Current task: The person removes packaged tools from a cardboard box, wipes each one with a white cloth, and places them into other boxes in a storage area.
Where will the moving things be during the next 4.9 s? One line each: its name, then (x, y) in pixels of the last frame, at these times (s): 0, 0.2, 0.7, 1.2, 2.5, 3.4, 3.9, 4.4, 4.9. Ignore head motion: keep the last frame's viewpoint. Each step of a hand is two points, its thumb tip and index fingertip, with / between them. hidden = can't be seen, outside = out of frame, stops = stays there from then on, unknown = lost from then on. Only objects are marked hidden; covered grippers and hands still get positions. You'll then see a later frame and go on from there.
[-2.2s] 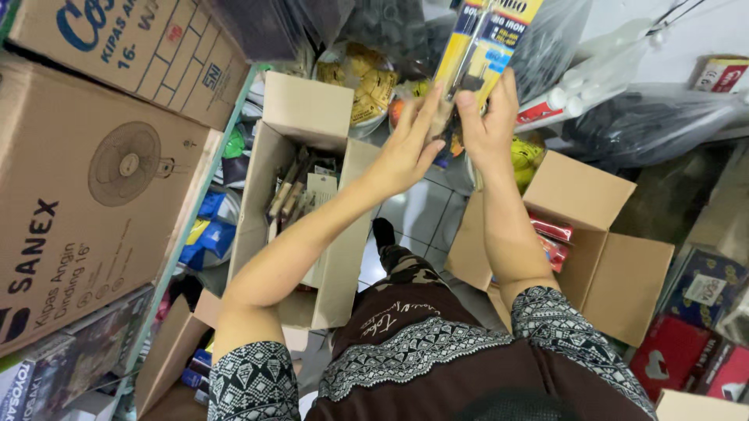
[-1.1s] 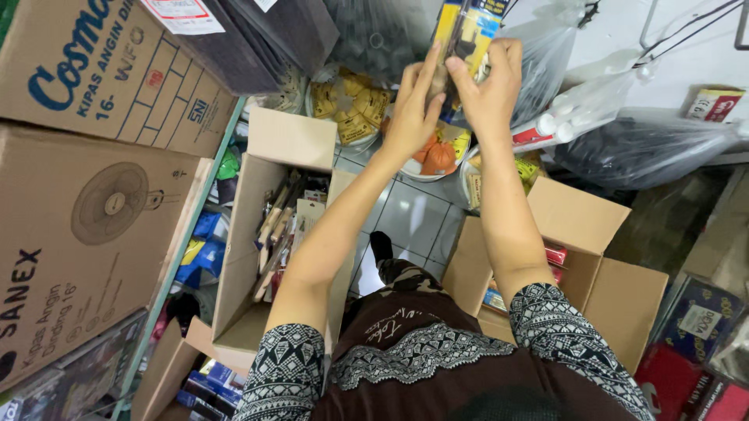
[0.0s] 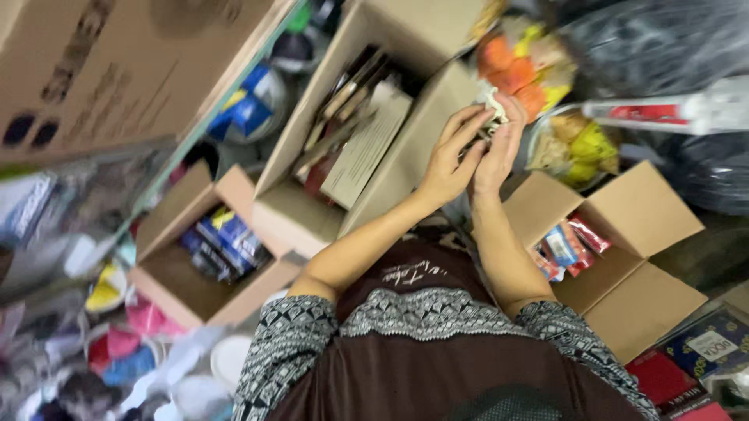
yellow soldering iron blister pack: (336, 134) (336, 134) (336, 134) (324, 156) (343, 162) (352, 160) (363, 181) (364, 173) (355, 160)
crumpled white cloth: (490, 112) (406, 157) (336, 203) (338, 197) (308, 182) (323, 192) (347, 216) (353, 214) (307, 228)
left hand: (478, 145)/(491, 111) (403, 162)/(401, 140) (322, 206)/(319, 194) (310, 183)/(306, 171) (311, 197)/(322, 179) (285, 189)/(331, 184) (287, 205)/(334, 219) (298, 198)/(336, 216) (299, 185)/(331, 188)
right hand: (504, 123)/(502, 95) (402, 184)/(418, 142) (327, 193)/(327, 188) (331, 191)/(332, 185) (303, 179)/(302, 160) (320, 193)/(316, 179) (348, 216)/(353, 208) (353, 215)/(353, 207) (309, 235)/(308, 229)

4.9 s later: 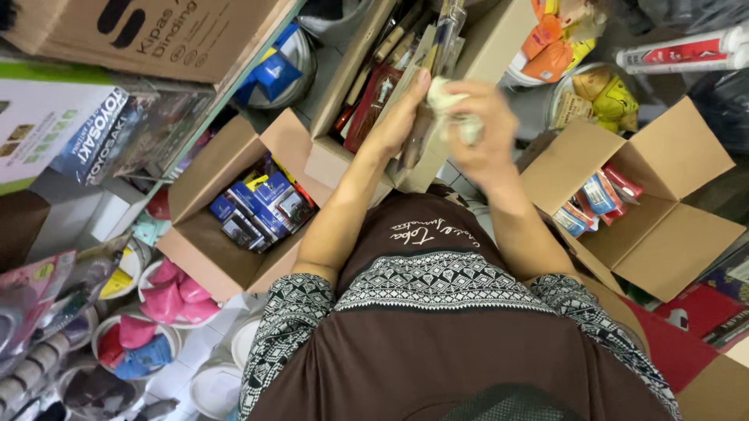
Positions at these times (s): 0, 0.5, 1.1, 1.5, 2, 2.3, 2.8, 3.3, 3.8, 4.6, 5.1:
yellow soldering iron blister pack: (433, 80) (441, 72) (437, 76) (433, 76) (402, 62) (415, 61) (404, 56) (400, 55) (455, 99) (479, 108) (577, 66)
crumpled white cloth: (454, 109) (465, 117) (486, 112) (503, 107) (490, 139) (450, 126) (432, 151) (450, 152) (501, 73) (592, 127) (600, 125)
left hand: (420, 75)/(445, 87) (420, 72)/(452, 78) (425, 66)/(460, 67) (417, 60)/(455, 59) (373, 28)/(426, 28) (393, 29)/(441, 32) (378, 17)/(415, 26) (353, 28)/(399, 23) (443, 87)/(477, 94) (490, 97)/(523, 103) (574, 92)/(578, 38)
right hand: (450, 120)/(459, 109) (464, 117)/(465, 107) (482, 109)/(485, 99) (501, 102)/(509, 91) (488, 131)/(490, 120) (447, 127)/(449, 119) (432, 161)/(428, 154) (447, 159)/(446, 150) (503, 80)/(507, 75) (590, 114)/(603, 102) (569, 115)/(579, 91)

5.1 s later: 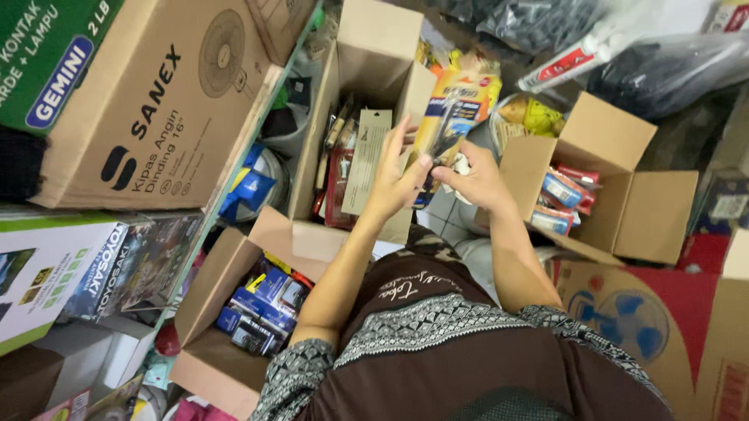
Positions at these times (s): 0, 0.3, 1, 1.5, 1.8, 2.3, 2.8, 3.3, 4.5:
yellow soldering iron blister pack: (451, 126) (472, 84) outside outside outside outside outside hidden hidden
yellow soldering iron blister pack: (366, 161) (366, 161) (366, 161) (366, 161) (366, 161) (366, 161) (366, 161) (366, 161) (347, 194)
crumpled white cloth: (463, 173) (487, 119) outside outside outside outside (480, 47) (370, 126) (336, 165)
left hand: (424, 159)/(410, 121) (451, 123)/(439, 87) outside outside outside outside (478, 60)/(472, 21) (367, 141)/(356, 122) (331, 223)/(318, 209)
right hand: (436, 173)/(437, 153) (461, 120)/(467, 103) outside outside outside outside (490, 41)/(481, 26) (368, 135)/(376, 95) (329, 170)/(329, 161)

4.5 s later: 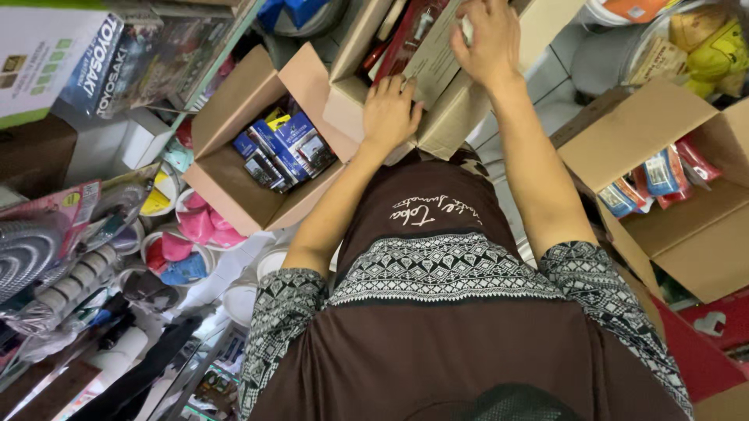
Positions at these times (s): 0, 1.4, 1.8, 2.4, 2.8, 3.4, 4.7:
yellow soldering iron blister pack: (439, 56) (444, 32) (462, 18) (500, 21) (509, 34) (541, 35) (543, 48)
crumpled white cloth: (467, 29) (454, 28) (438, 105) (621, 2) (617, 69) (641, 63) (655, 76)
left hand: (419, 105)/(412, 79) (406, 70)/(396, 48) (457, 52)/(450, 26) (505, 86)/(525, 69) (502, 97)/(538, 91) (538, 121)/(560, 72) (550, 131)/(575, 78)
right hand: (454, 32)/(462, 19) (428, 32)/(454, 1) (426, 111)/(422, 94) (566, 44)/outside (644, 37)/(655, 30) (631, 40)/(663, 30) (644, 65)/(665, 54)

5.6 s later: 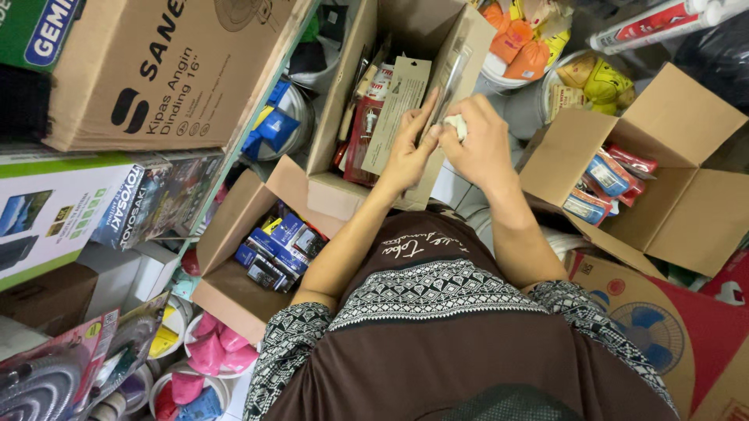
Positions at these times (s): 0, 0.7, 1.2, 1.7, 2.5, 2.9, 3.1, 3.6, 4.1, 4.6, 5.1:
yellow soldering iron blister pack: (442, 99) (419, 78) (452, 94) (457, 98) (453, 114) (447, 119) (450, 114) (453, 97) (423, 81) (441, 88) (405, 80)
crumpled white cloth: (455, 126) (435, 151) (485, 109) (480, 120) (492, 100) (510, 118) (493, 107) (479, 132) (460, 169) (465, 132) (444, 182)
left hand: (441, 128)/(434, 89) (419, 100)/(413, 78) (441, 123)/(455, 120) (441, 132)/(449, 109) (431, 131)/(455, 127) (420, 125)/(461, 128) (427, 126)/(460, 127) (430, 116)/(451, 120) (397, 75)/(437, 61) (429, 99)/(456, 93) (396, 85)/(414, 66)
right hand: (444, 128)/(453, 119) (433, 155)/(432, 136) (482, 108)/(498, 93) (473, 122)/(489, 107) (489, 102)/(502, 82) (516, 112)/(532, 90) (495, 110)/(507, 92) (477, 128)/(492, 112) (459, 169)/(463, 154) (469, 132)/(473, 116) (443, 189)/(447, 176)

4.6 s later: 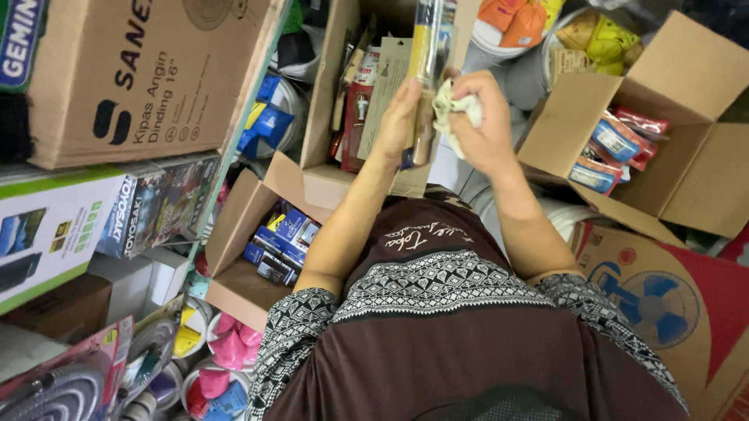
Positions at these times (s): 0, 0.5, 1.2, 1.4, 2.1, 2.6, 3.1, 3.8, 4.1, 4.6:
yellow soldering iron blister pack: (428, 68) (390, 63) (468, 82) (533, 113) outside outside outside hidden hidden hidden
crumpled white cloth: (455, 113) (439, 167) (520, 152) (564, 142) outside outside outside outside hidden hidden
left hand: (416, 81)/(445, 71) (381, 69)/(399, 47) (453, 110)/(478, 92) (494, 133)/(522, 131) outside outside outside outside (405, 43)/(394, 7) (387, 72)/(371, 28)
right hand: (460, 113)/(463, 95) (438, 174)/(441, 160) (532, 129)/(532, 121) (547, 134)/(555, 101) outside outside outside outside (446, 68)/(483, 28) (440, 76)/(475, 31)

